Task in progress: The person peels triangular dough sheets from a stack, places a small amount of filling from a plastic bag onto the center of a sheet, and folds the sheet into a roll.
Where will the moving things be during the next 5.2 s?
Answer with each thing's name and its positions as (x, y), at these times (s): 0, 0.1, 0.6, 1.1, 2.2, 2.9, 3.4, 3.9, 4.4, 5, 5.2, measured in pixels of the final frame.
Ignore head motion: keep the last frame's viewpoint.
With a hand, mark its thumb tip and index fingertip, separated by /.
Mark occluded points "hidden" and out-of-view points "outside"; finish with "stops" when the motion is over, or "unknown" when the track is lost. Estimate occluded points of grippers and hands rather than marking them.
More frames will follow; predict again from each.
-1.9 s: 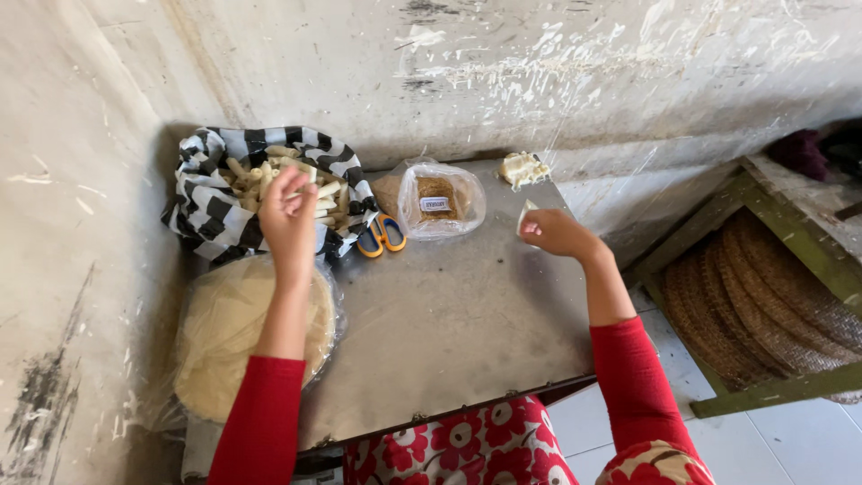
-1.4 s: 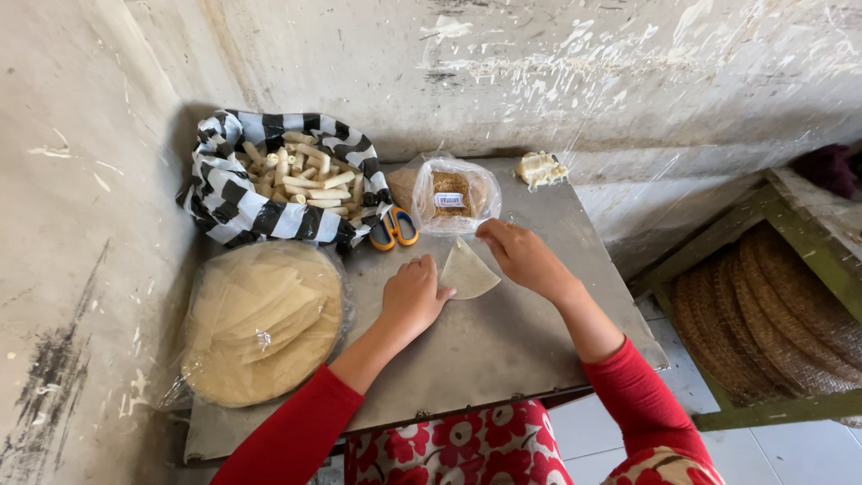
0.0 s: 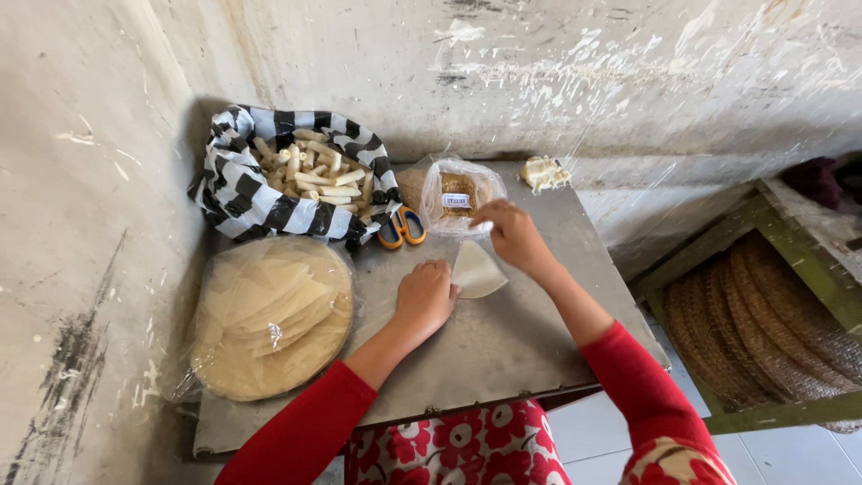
left hand: (457, 290)/(445, 278) (456, 288)/(444, 280) (451, 284)/(445, 272) (454, 285)/(444, 268) (446, 284)/(441, 259) (471, 294)/(460, 264) (467, 291)/(462, 263) (470, 297)/(467, 282) (462, 270)/(458, 266) stops
right hand: (493, 231)/(469, 226) (479, 205)/(470, 199) (482, 190)/(479, 184) (471, 194)/(473, 188) (501, 273)/(484, 256) (490, 237)/(501, 233) (491, 276)/(497, 268) (487, 275)/(485, 267) (471, 270)/(478, 254) (480, 271)/(480, 265) (479, 268)/(485, 262)

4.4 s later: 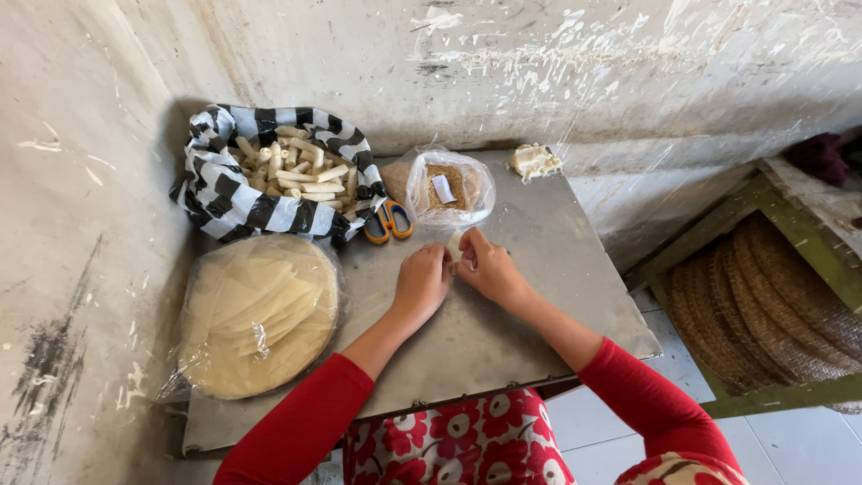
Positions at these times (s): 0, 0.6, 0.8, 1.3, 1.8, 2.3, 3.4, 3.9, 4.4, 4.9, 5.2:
bagged stack of round dough sheets: (259, 317) (259, 317) (259, 317) (259, 317) (259, 317) (259, 317) (228, 320) (217, 318) (244, 338) (244, 338) (233, 350)
empty clear plastic bag: hidden hidden hidden hidden hidden hidden (316, 313) (341, 296) (410, 303) (419, 304) (419, 304)
left hand: (450, 263)/(446, 260) (454, 265)/(449, 263) (455, 264)/(448, 262) (455, 266)/(448, 265) (435, 241)/(421, 218) (443, 249)/(443, 230) (302, 348)/(260, 304) (223, 340)/(214, 312) (392, 334)/(350, 320) (359, 316)/(349, 317) (291, 305)/(300, 301)
right hand: (458, 264)/(465, 247) (468, 264)/(468, 258) (467, 261)/(473, 255) (470, 267)/(467, 263) (479, 283)/(461, 248) (450, 253)/(440, 229) (316, 289)/(294, 272) (355, 232)/(343, 226) (392, 237)/(390, 226) (331, 319)/(325, 314) (329, 335)/(311, 302)

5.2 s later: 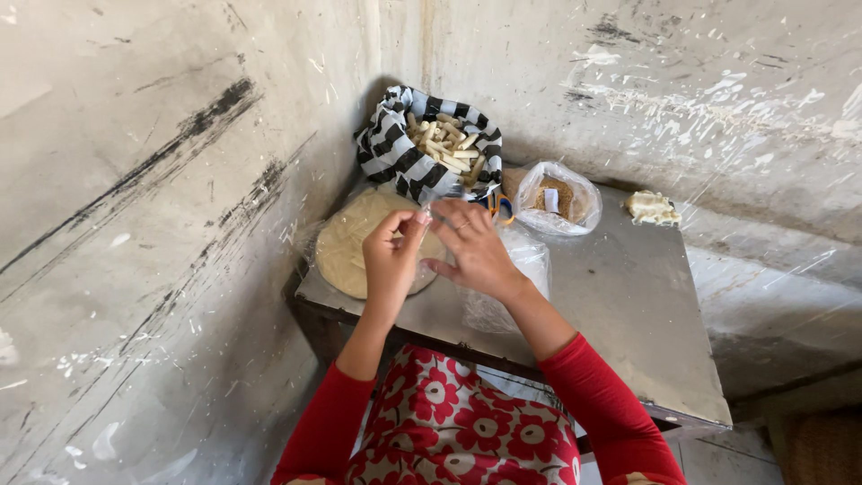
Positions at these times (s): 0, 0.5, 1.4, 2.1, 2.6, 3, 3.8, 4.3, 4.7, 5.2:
empty clear plastic bag: (512, 279) (512, 279) (512, 279) (512, 279) (512, 279) (512, 279) (512, 279) (451, 210) (372, 205) (390, 218)
stack of triangular dough sheets: hidden hidden hidden (409, 247) (592, 262) (575, 294) (592, 303) stops
left hand: (422, 217)/(426, 220) (475, 245)/(471, 246) (489, 264)/(489, 263) (456, 336)/(411, 266) (457, 332)/(416, 262) (463, 334)/(426, 262) (422, 299)/(434, 291) (384, 262)/(376, 271) (354, 242)/(343, 224) (415, 221)/(402, 191)
right hand: (432, 260)/(431, 228) (445, 275)/(435, 268) (350, 248)/(341, 217) (438, 251)/(431, 246) (619, 243)/(611, 241) (561, 295)/(573, 279) (523, 317)/(537, 262) (496, 265)/(484, 241) (395, 247)/(364, 233) (404, 269)/(399, 247)

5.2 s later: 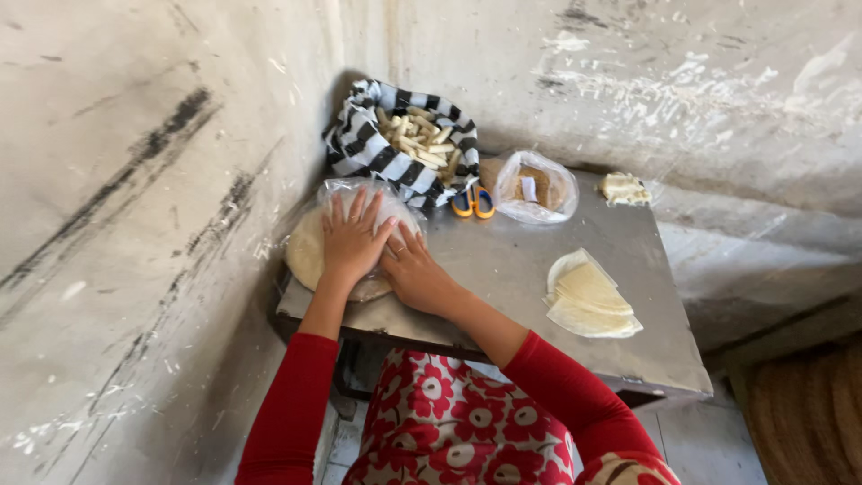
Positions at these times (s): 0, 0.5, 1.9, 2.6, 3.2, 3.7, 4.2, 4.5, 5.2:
stack of triangular dough sheets: (590, 296) (586, 302) (549, 249) (548, 251) (545, 253) (546, 251) (547, 248) (549, 246) (549, 253)
triangular dough sheet: hidden hidden hidden (556, 239) (556, 242) (595, 249) (588, 238) stops
left hand: (395, 220)/(378, 189) (403, 216)/(380, 190) (525, 250)/(534, 212) (527, 249)/(539, 227) (533, 238)/(534, 238) (526, 247)/(539, 229) (524, 245)/(541, 225) (528, 242)/(545, 222) (541, 251)/(549, 220)
right hand: (388, 271)/(381, 248) (575, 275)/(572, 267) (616, 231)/(619, 226) (610, 231)/(614, 223) (569, 240)/(575, 233) (601, 237)/(599, 232) (598, 235)/(607, 222) (562, 238)/(565, 233) (559, 239)/(564, 235)

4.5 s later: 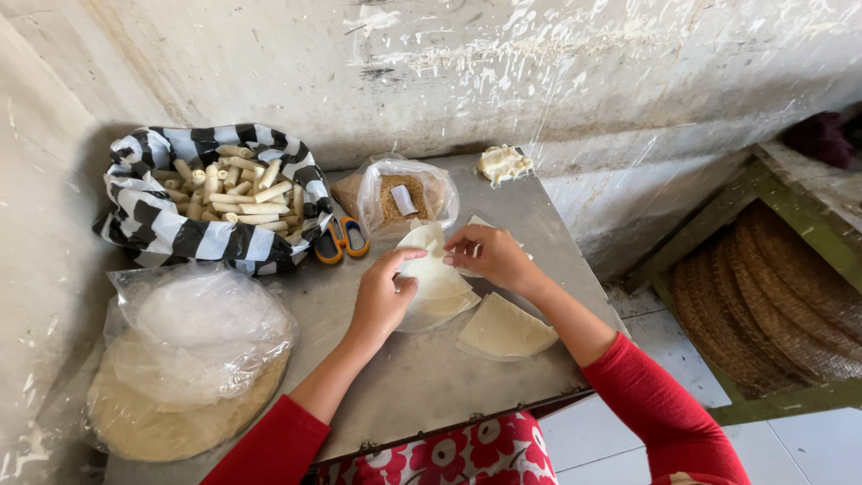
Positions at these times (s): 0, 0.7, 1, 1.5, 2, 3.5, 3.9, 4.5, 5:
stack of triangular dough sheets: (432, 287) (435, 297) (434, 301) (425, 310) stops
triangular dough sheet: (434, 271) (435, 267) (445, 263) (489, 269) (480, 263) stops
triangular dough sheet: hidden hidden hidden (405, 260) (407, 263) (427, 243) (485, 258) (486, 276) (486, 276)
triangular dough sheet: hidden hidden hidden hidden hidden hidden (404, 257) (420, 250) (426, 255)
left hand: (412, 280)/(423, 251) (430, 288)/(425, 248) (426, 287)/(425, 246) (391, 261)/(370, 241) (391, 258)/(384, 258) (405, 251)/(399, 251) (404, 264)/(377, 252) (417, 254)/(406, 258) (425, 260)/(421, 249)
right hand: (450, 256)/(453, 248) (449, 255)/(454, 247) (461, 247)/(462, 238) (499, 248)/(505, 237) (498, 246)/(504, 232) (453, 256)/(447, 251) (493, 242)/(484, 230) (495, 263)/(501, 239) (490, 260)/(500, 228)

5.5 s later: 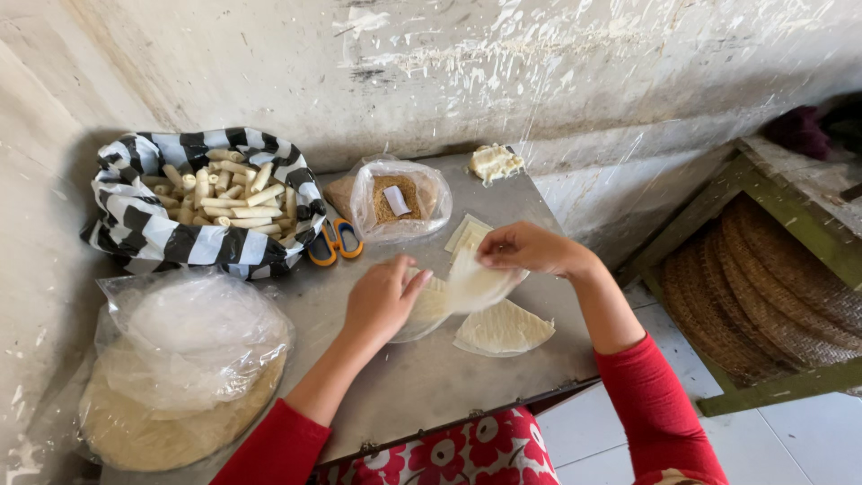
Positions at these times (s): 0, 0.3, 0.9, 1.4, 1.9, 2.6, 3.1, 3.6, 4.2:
stack of triangular dough sheets: (426, 309) (426, 309) (425, 299) (433, 294) (425, 318) (392, 334) stops
triangular dough sheet: hidden hidden (425, 284) (431, 255) (499, 301) (499, 294) (494, 289) (476, 300) (440, 283)
triangular dough sheet: hidden hidden hidden hidden (436, 296) (426, 287) (398, 292) (405, 288) (405, 288)
left hand: (429, 279)/(409, 269) (409, 286)/(380, 271) (413, 281)/(401, 275) (418, 269)/(404, 262) (417, 286)/(403, 274) (405, 290)/(390, 280) (376, 291)/(367, 275) (451, 307)/(446, 305) (399, 269)/(407, 252)
right hand: (485, 259)/(481, 256) (498, 258)/(503, 244) (495, 266)/(502, 240) (449, 256)/(446, 245) (498, 279)/(499, 262) (501, 278)/(504, 258) (496, 267)/(496, 255) (485, 275)/(475, 254) (482, 277)/(509, 250)

